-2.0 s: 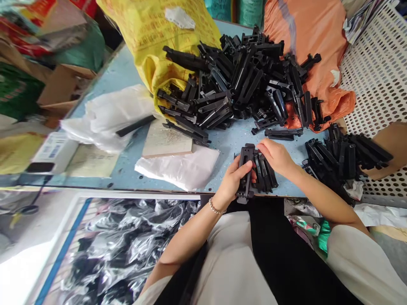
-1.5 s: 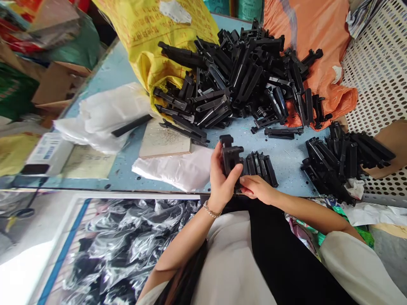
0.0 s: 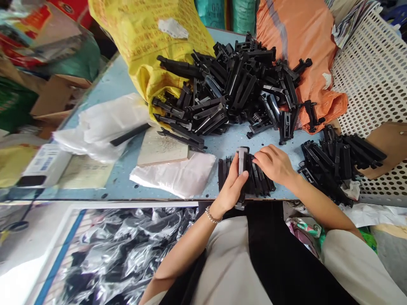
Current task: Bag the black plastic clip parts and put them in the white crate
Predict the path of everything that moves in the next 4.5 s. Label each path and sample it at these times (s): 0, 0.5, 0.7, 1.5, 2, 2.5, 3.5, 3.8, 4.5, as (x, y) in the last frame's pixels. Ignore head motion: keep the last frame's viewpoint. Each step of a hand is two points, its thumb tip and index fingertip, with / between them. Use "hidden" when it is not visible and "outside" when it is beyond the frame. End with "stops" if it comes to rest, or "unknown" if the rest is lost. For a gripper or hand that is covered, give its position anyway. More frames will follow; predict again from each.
black plastic clip: (222, 175) (222, 175) (222, 175) (222, 175) (222, 175) (230, 171) hidden hidden hidden
black plastic clip: (242, 173) (235, 173) (231, 171) (236, 199) (212, 175) (221, 175) (202, 188) (200, 188) (196, 187)
left hand: (244, 172)/(237, 153) (239, 167)/(234, 150) (233, 161)/(231, 149) (242, 183)/(246, 176) (215, 173)/(209, 162) (222, 164)/(227, 164) (189, 172)/(189, 173) (180, 175)/(188, 167) (184, 185)/(182, 161)
right hand: (255, 162)/(257, 157) (247, 169)/(248, 178) (241, 199)/(245, 192) (248, 184)/(256, 184) (252, 180)/(254, 165) (264, 175)/(263, 162) (227, 191)/(216, 203) (223, 191)/(211, 201) (218, 187)/(202, 199)

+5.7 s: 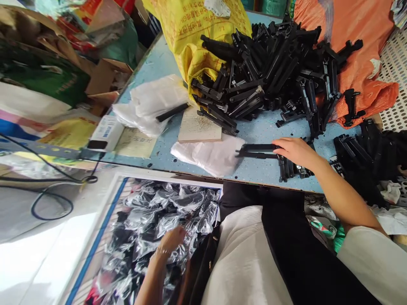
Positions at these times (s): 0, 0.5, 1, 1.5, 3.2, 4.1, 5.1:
pair of black plastic clips: (259, 151) (266, 153) (243, 168) (239, 163) hidden hidden hidden
pair of black plastic clips: (286, 167) (286, 167) (286, 167) (286, 167) (276, 162) (238, 149) (263, 158)
clear plastic bag: (207, 157) (210, 155) (211, 158) (226, 157) hidden hidden hidden
left hand: (196, 201)/(194, 205) (228, 152)/(226, 156) (217, 150)/(222, 150) (225, 171)/(232, 155) unknown
right hand: (274, 150)/(271, 147) (273, 165)/(267, 165) (251, 180)/(249, 180) (244, 175)/(241, 179) (282, 170)/(285, 164) (242, 158)/(241, 161) (262, 170)/(255, 173)

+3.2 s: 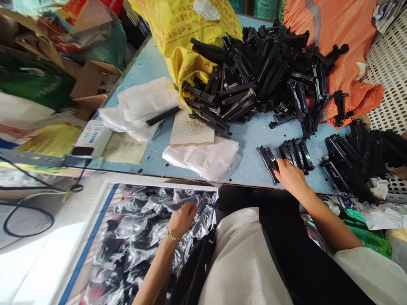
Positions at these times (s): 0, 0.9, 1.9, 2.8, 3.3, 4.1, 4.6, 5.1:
pair of black plastic clips: (270, 164) (230, 151) (255, 160) hidden hidden hidden hidden hidden
pair of black plastic clips: (291, 154) (291, 154) (291, 154) (289, 156) (276, 167) (243, 166) (236, 167) (231, 164)
right hand: (276, 171)/(278, 165) (235, 160)/(234, 163) (256, 172)/(249, 175) (291, 157)/(286, 151) (280, 154)/(275, 153) (253, 180)/(251, 181) (249, 180)/(248, 181) (240, 174)/(234, 180)

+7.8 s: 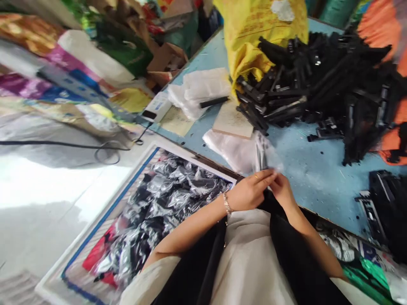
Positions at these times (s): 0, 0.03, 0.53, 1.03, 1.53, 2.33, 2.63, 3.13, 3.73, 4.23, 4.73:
pair of black plastic clips: (261, 156) (261, 155) (167, 163) hidden hidden hidden hidden hidden hidden hidden hidden
clear plastic bag: (263, 154) (263, 153) (186, 152) hidden hidden hidden hidden hidden hidden hidden hidden
black plastic clip: hidden hidden hidden hidden hidden (336, 164) (330, 164) (311, 161) (299, 159) (327, 151) (327, 151)
black plastic clip: hidden hidden hidden hidden hidden hidden hidden hidden hidden (332, 157) (316, 175)
left hand: (264, 189)/(281, 178) (266, 191)/(280, 179) (209, 170)/(214, 174) (113, 195)/(111, 196) (246, 156)/(253, 150) (318, 165)/(312, 168) (313, 169)/(305, 160) unknown
right hand: (266, 175)/(264, 176) (266, 177)/(265, 176) (243, 178)/(241, 169) (250, 178)/(251, 173) (269, 175)/(267, 173) (326, 164)/(319, 159) (330, 156)/(313, 168) (306, 184)/(297, 196) (333, 154)/(328, 156) (333, 173)/(343, 160) (334, 162)/(328, 167)

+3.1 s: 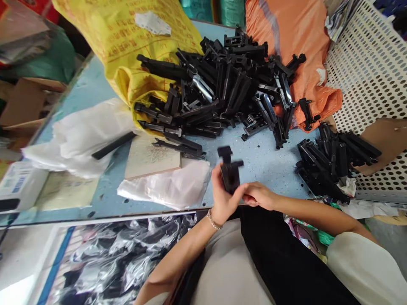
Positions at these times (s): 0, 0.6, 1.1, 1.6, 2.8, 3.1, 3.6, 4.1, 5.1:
black plastic clip: (230, 171) (229, 167) (223, 165) (223, 165) (223, 165) (223, 165) (223, 165) (223, 165) hidden
black plastic clip: hidden hidden (255, 152) (244, 179) (234, 178) (238, 183) (225, 174) (212, 171) hidden
black plastic clip: (255, 130) (255, 130) (255, 130) (255, 130) (255, 130) (255, 130) (255, 130) (255, 130) (241, 182)
right hand: (240, 190)/(245, 201) (260, 146)/(261, 147) (263, 166)/(266, 150) (252, 161)/(256, 163) (238, 201)/(250, 192) (241, 199)/(241, 192) (236, 206)/(241, 192) (249, 144)/(246, 143) (254, 170)/(257, 162)

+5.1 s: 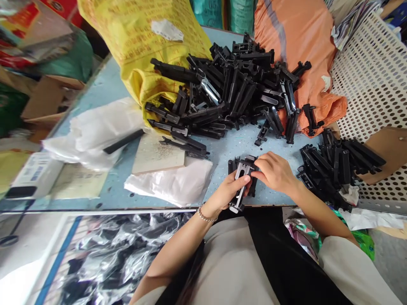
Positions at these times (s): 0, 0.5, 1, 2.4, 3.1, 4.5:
black plastic clip: (242, 184) (228, 173) (223, 178) hidden hidden hidden
black plastic clip: (263, 133) (263, 133) (264, 133) (227, 167) (212, 174) hidden
left hand: (252, 176)/(249, 180) (232, 162)/(232, 165) (220, 165)/(220, 167) (235, 169)/(233, 167) (216, 170)/(213, 166) (228, 161)/(236, 162)
right hand: (255, 173)/(258, 165) (231, 208)/(239, 196) (260, 132)/(268, 123) (236, 190)/(241, 197) (256, 154)/(256, 148) (233, 201)/(240, 195)

